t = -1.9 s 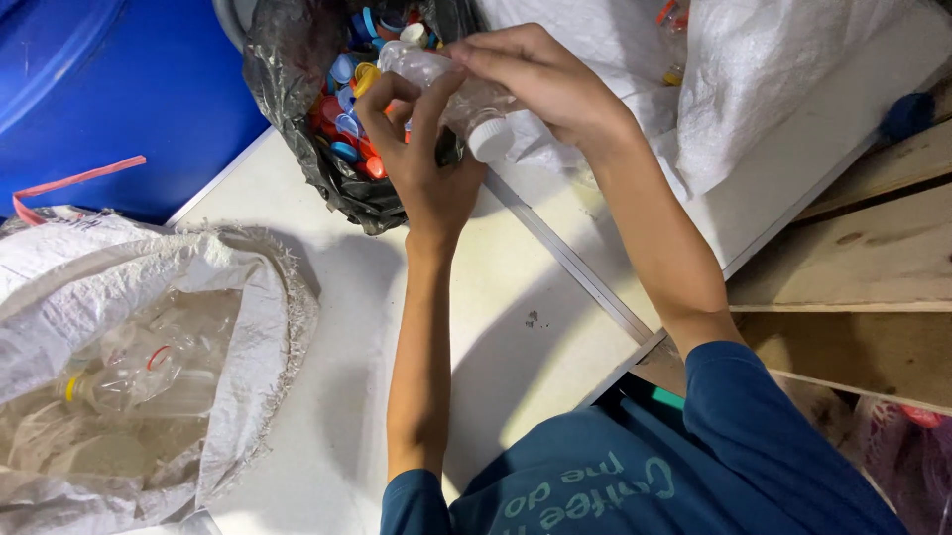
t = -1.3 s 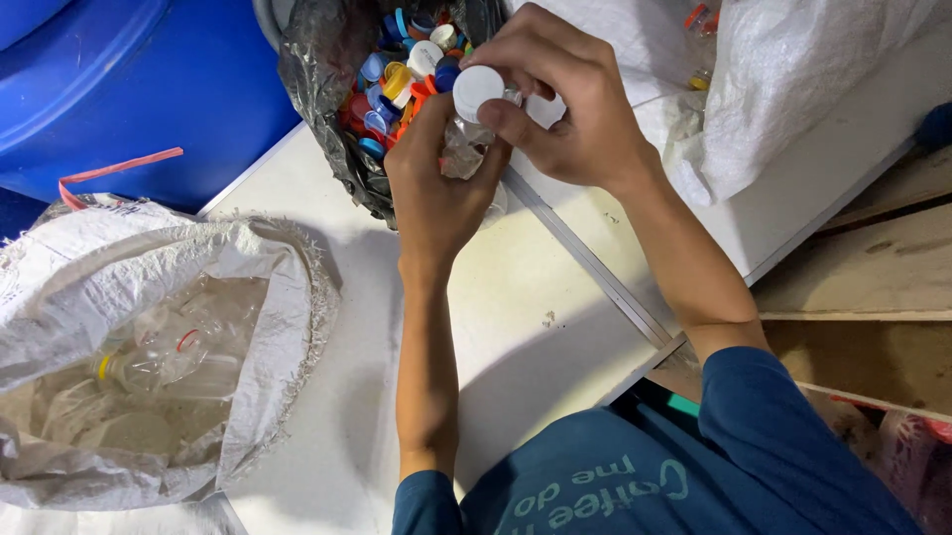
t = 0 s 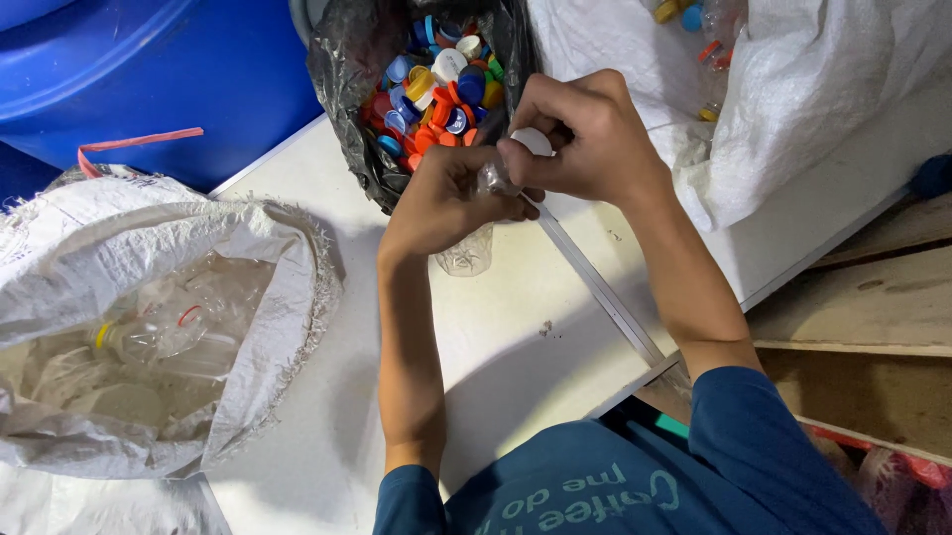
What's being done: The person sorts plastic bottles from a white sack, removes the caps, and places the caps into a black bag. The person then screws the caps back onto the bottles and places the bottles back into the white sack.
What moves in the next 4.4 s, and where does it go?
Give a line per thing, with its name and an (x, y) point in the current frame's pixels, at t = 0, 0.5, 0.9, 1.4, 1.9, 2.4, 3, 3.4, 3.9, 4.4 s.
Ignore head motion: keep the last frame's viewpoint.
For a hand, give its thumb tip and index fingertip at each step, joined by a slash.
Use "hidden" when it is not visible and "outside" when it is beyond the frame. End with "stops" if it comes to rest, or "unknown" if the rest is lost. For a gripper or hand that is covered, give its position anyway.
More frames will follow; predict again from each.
small clear plastic bottle: (476, 215) (462, 240) (442, 237) (431, 280) (442, 264) stops
white bottle cap: (530, 146) (502, 170) (471, 158) (452, 138) (450, 114) (447, 108) (428, 133) (423, 141) (431, 142) (446, 131)
left hand: (516, 207)/(528, 185) (498, 233)/(518, 200) (463, 228)/(448, 174) (431, 260)/(419, 238) (424, 148)/(416, 140) (434, 149)/(415, 120) (428, 140)/(412, 114) (416, 135)/(406, 128) (422, 133)/(413, 147) (421, 124)/(430, 134)
right hand: (504, 147)/(530, 132) (527, 193)/(504, 176) (491, 176)/(471, 155) (469, 144)/(444, 116) (463, 128)/(440, 94) (457, 119)/(434, 91) (442, 123)/(430, 113) (452, 101)/(450, 121) (464, 74)/(452, 118) (443, 152)/(419, 110)

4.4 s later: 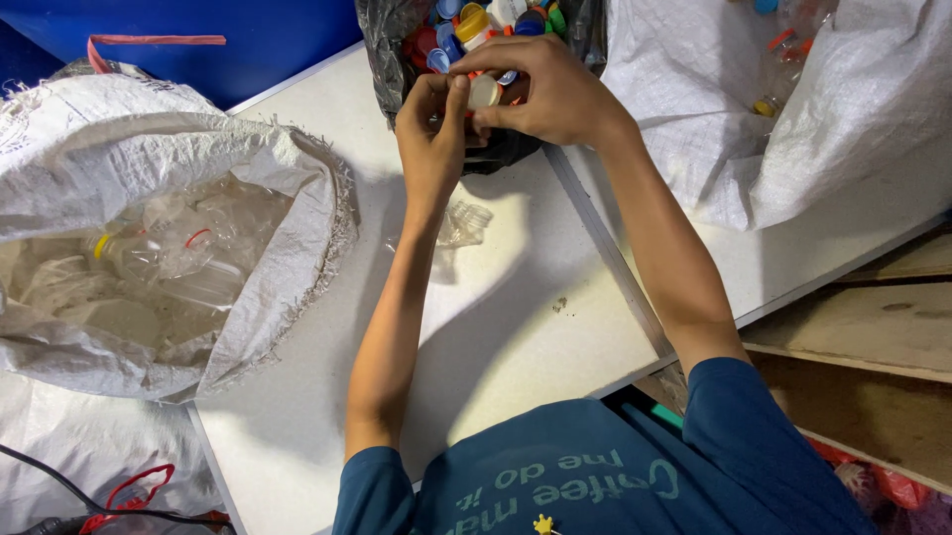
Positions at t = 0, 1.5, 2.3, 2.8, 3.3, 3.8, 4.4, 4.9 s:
small clear plastic bottle: (457, 229) (438, 225) (413, 226) (413, 219) (266, 259) (179, 314) hidden hidden
frayed white woven sack of clear bottles: (164, 238) (164, 238) (164, 238) (164, 238) (164, 238) (147, 293) (162, 280) (182, 256)
left hand: (458, 80)/(464, 93) (430, 264)/(429, 204) (427, 261)/(412, 231) (425, 252)/(405, 215) (325, 295)/(248, 233) (163, 282)/(54, 244) (221, 263)/(153, 245) (246, 264)/(124, 223)
right hand: (476, 114)/(459, 63) (499, 229)/(440, 185) (440, 216)/(427, 187) (433, 208)/(425, 176) (307, 251)/(282, 197) (185, 256)/(122, 255) (217, 261)/(132, 247) unknown

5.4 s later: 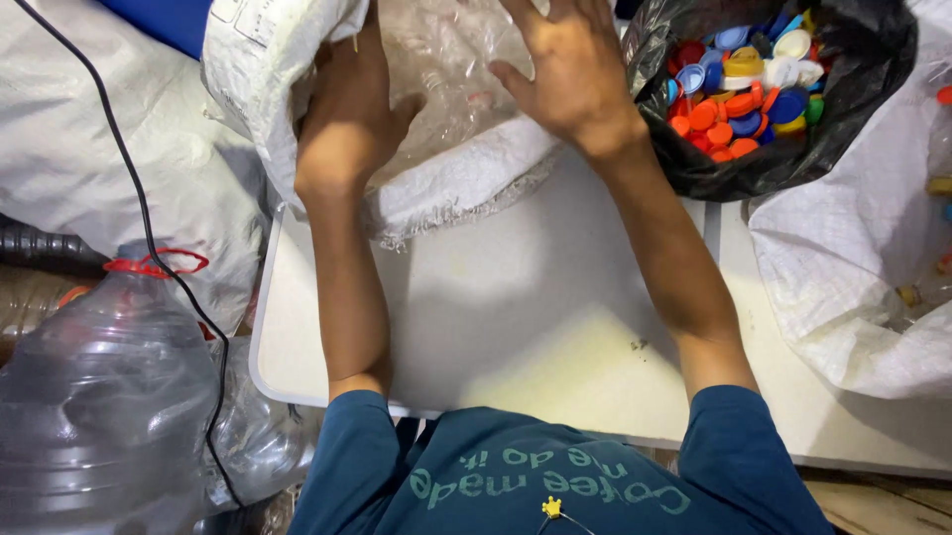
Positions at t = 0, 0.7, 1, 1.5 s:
frayed white woven sack of clear bottles: (405, 89) (405, 63) (416, 80) (416, 80)
left hand: (421, 112)/(372, 10) (384, 19)/outside (475, 109)/(465, 79) (743, 287)/(762, 267)
right hand: (488, 61)/outside outside (570, 93)/(562, 76) (827, 247)/(868, 229)

